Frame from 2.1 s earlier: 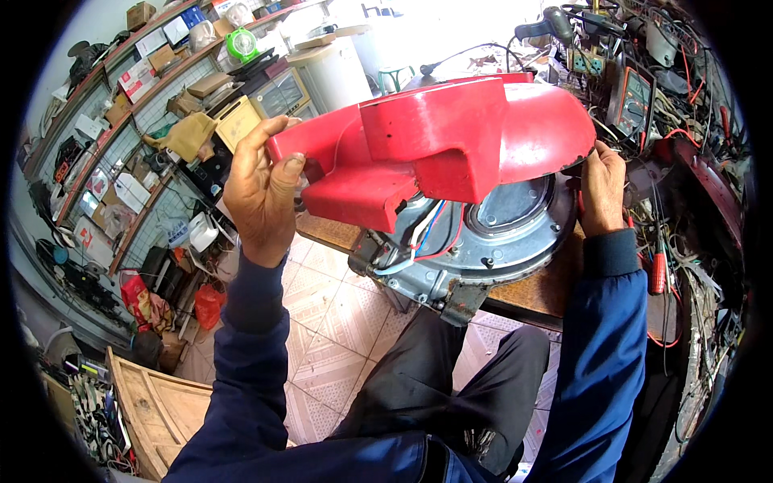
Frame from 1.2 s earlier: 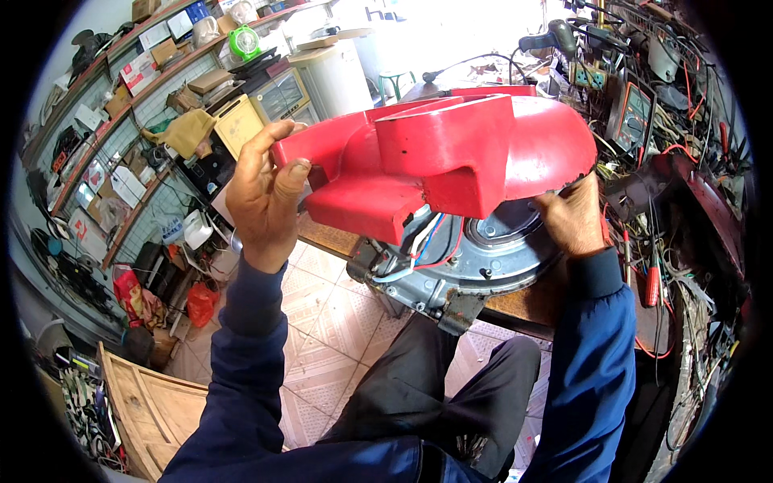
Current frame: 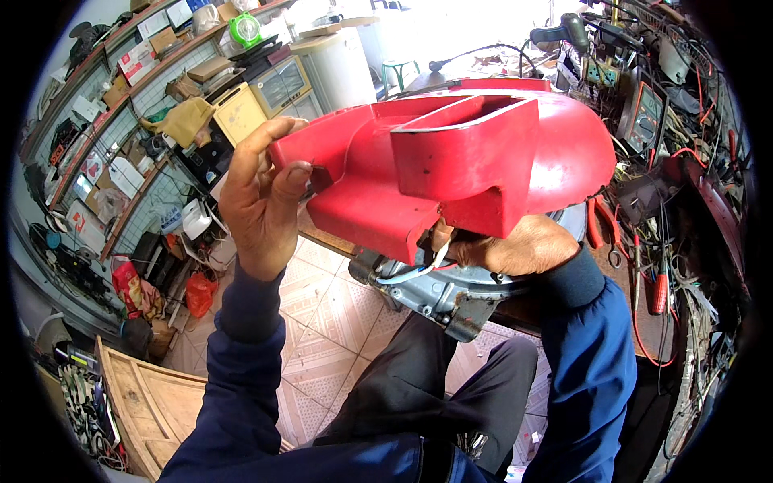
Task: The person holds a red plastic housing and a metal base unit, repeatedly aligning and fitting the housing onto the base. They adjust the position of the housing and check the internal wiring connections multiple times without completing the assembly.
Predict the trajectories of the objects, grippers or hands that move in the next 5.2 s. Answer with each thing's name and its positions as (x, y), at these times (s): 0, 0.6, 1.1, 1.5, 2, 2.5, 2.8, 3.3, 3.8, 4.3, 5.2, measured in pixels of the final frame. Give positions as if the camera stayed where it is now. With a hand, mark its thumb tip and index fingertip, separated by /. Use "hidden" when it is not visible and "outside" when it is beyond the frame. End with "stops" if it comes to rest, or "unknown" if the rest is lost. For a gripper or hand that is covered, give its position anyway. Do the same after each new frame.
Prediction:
red plastic housing: (457, 163) (458, 163) (456, 158) (452, 155) (456, 150) (456, 149) (455, 147) (455, 137) (454, 130) (446, 128) (454, 140)
left hand: (300, 166)/(283, 120) (300, 167)/(284, 120) (299, 160)/(282, 118) (291, 158)/(275, 117) (290, 155)/(274, 114) (289, 155)/(272, 112) (285, 153)/(268, 113) (279, 141)/(267, 106) (272, 131)/(265, 101) (269, 134)/(259, 102) (283, 141)/(272, 106)
right hand: (452, 254)/(437, 238) (458, 255)/(434, 236) (477, 207)/(470, 190) (496, 189)/(488, 174) (496, 195)/(484, 174) (499, 192)/(487, 174) (504, 185)/(493, 165) (515, 187)/(497, 157) (497, 181)/(489, 165) (490, 182)/(485, 165) (499, 184)/(492, 162)

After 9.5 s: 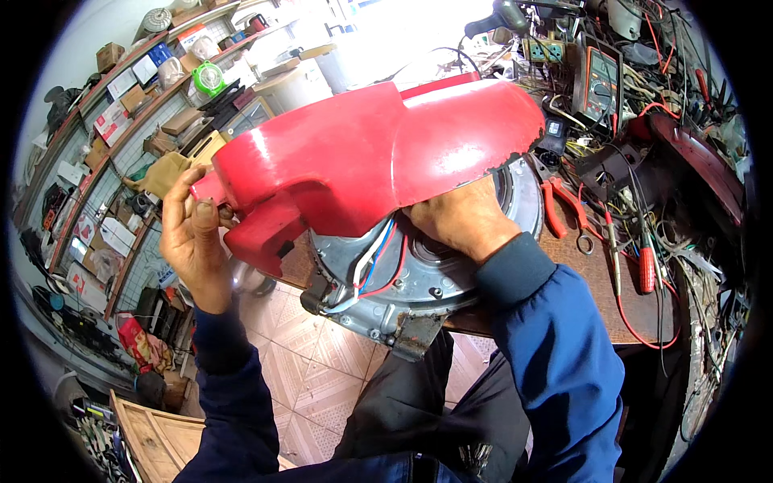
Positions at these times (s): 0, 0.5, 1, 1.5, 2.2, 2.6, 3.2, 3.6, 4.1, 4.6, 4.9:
red plastic housing: (372, 155) (367, 154) (363, 151) (352, 157) (328, 150) (327, 139) (327, 142) (324, 142) (322, 141) (330, 141) (336, 148)
left hand: (203, 201)/(195, 170) (203, 194)/(200, 164) (204, 193)/(198, 164) (213, 184)/(205, 157) (222, 170)/(213, 145) (215, 162)/(208, 137) (215, 162)/(209, 137) (213, 164)/(207, 140) (213, 164)/(207, 140) (214, 164)/(209, 141) (215, 170)/(210, 148)
right hand: (415, 193)/(406, 163) (405, 193)/(399, 171) (400, 213)/(394, 177) (413, 221)/(413, 174) (409, 227)/(419, 211) (411, 221)/(422, 219) (412, 224)/(420, 220) (412, 215)/(421, 214) (416, 209)/(427, 202) (410, 222)/(417, 212) (433, 187)/(437, 186)

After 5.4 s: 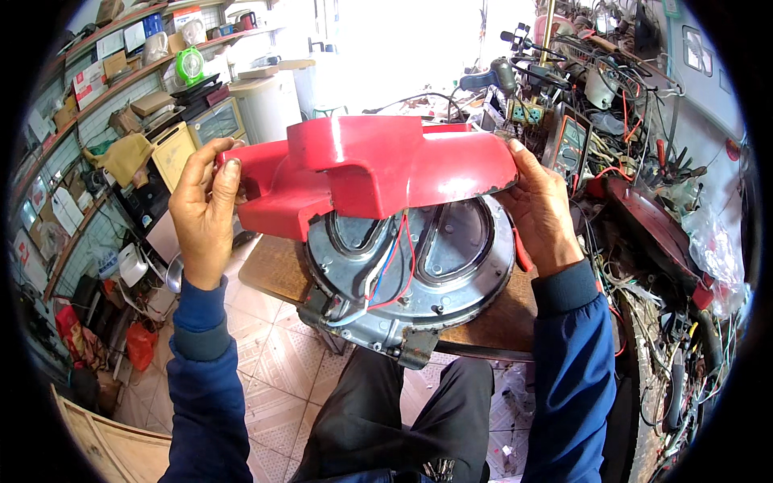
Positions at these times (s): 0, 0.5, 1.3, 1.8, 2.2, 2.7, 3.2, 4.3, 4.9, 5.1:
red plastic housing: (368, 168) (351, 158) (348, 152) (343, 162) (336, 153) (345, 175) (347, 186) (361, 181) (352, 186) (355, 184)
red multimeter test probe: (569, 281) (569, 281) (569, 281) (569, 281) (569, 281) (569, 281) (569, 281) (575, 287) (462, 248) (417, 234)
left hand: (231, 161)/(230, 140) (210, 157)/(219, 143) (213, 149)/(224, 142) (216, 163)/(223, 151) (203, 164)/(209, 151) (231, 164)/(230, 152) (219, 166)/(213, 154) (227, 172)/(219, 158) (212, 165)/(233, 156) (213, 161)/(236, 154)
right hand: (522, 141)/(497, 153) (485, 150)/(488, 155) (503, 179)/(494, 158) (492, 186)/(492, 168) (477, 194)/(477, 177) (492, 217)/(492, 207) (614, 224)/(623, 234) (577, 303)/(586, 303) (483, 264)/(488, 249) (439, 246)/(441, 232)

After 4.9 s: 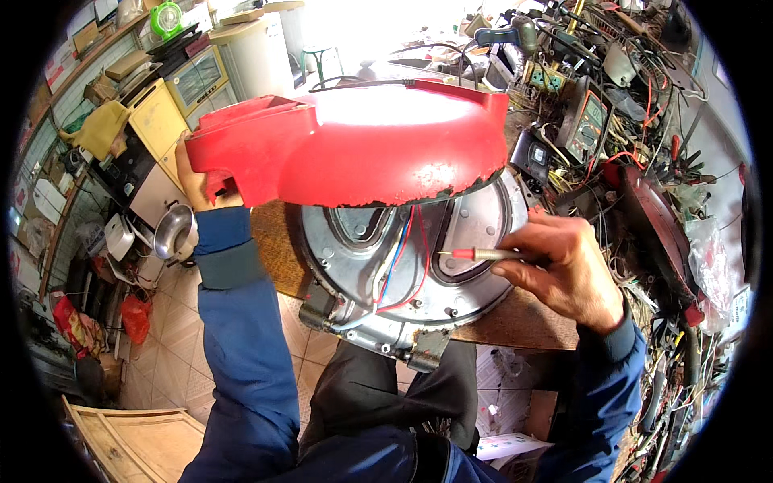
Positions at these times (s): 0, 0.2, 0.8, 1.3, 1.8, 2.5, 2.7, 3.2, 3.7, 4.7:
red plastic housing: (350, 151) (354, 149) (342, 152) (338, 141) (355, 98) (357, 106) (353, 108) (349, 115) (354, 114) (336, 127)
red multimeter test probe: (486, 254) (434, 231) (489, 191) (496, 169) (505, 155) (502, 161) (502, 163) (500, 167) hidden hidden
left hand: (185, 138)/(209, 125) (186, 134)/(212, 122) (190, 150)/(201, 138) (180, 145)/(189, 128) (162, 164)/(178, 101) (212, 153)/(205, 106) (212, 160)/(205, 109) (193, 155)/(186, 121) (198, 158)/(197, 114) (182, 169)/(174, 147)
right hand: (505, 271)/(511, 253) (459, 247)/(461, 229) (491, 201)/(485, 181) (501, 179)/(500, 166) (516, 178)/(513, 164) (507, 184)/(502, 166) (505, 184)/(501, 167) (517, 189)/(511, 174) (484, 187)/(475, 167) (451, 151)/(449, 138)

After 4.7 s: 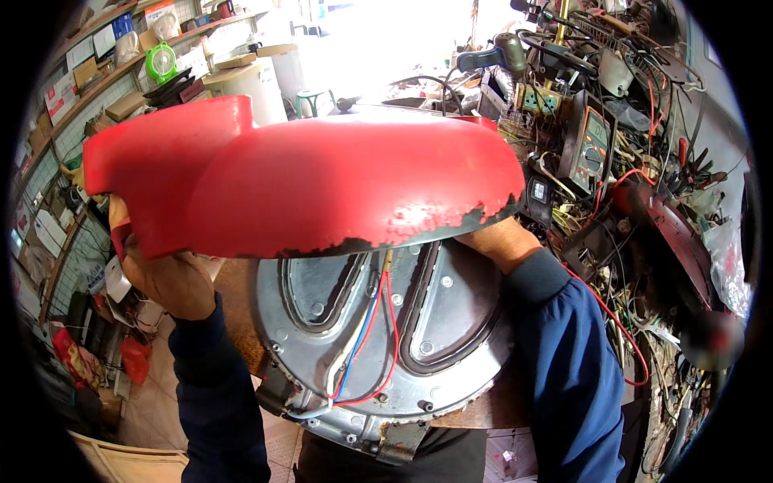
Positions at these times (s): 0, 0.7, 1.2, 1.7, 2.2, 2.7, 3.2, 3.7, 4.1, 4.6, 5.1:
left hand: (141, 234)/(137, 209) (130, 245)/(143, 196) (133, 241)/(146, 189) (135, 239)/(147, 190) (135, 239)/(147, 193) (136, 241)/(144, 196) (135, 232)/(133, 193) (129, 240)/(134, 193) (123, 235)/(141, 202) (133, 237)/(131, 199) (132, 245)/(142, 191)
right hand: (430, 202)/(427, 187) (431, 216)/(423, 197) (446, 214)/(438, 191) (447, 236)/(433, 211) (432, 235)/(421, 213) (424, 233)/(415, 213) (444, 215)/(431, 197) (433, 221)/(420, 194) (434, 222)/(419, 195) (434, 224)/(418, 202) (437, 222)/(430, 204)

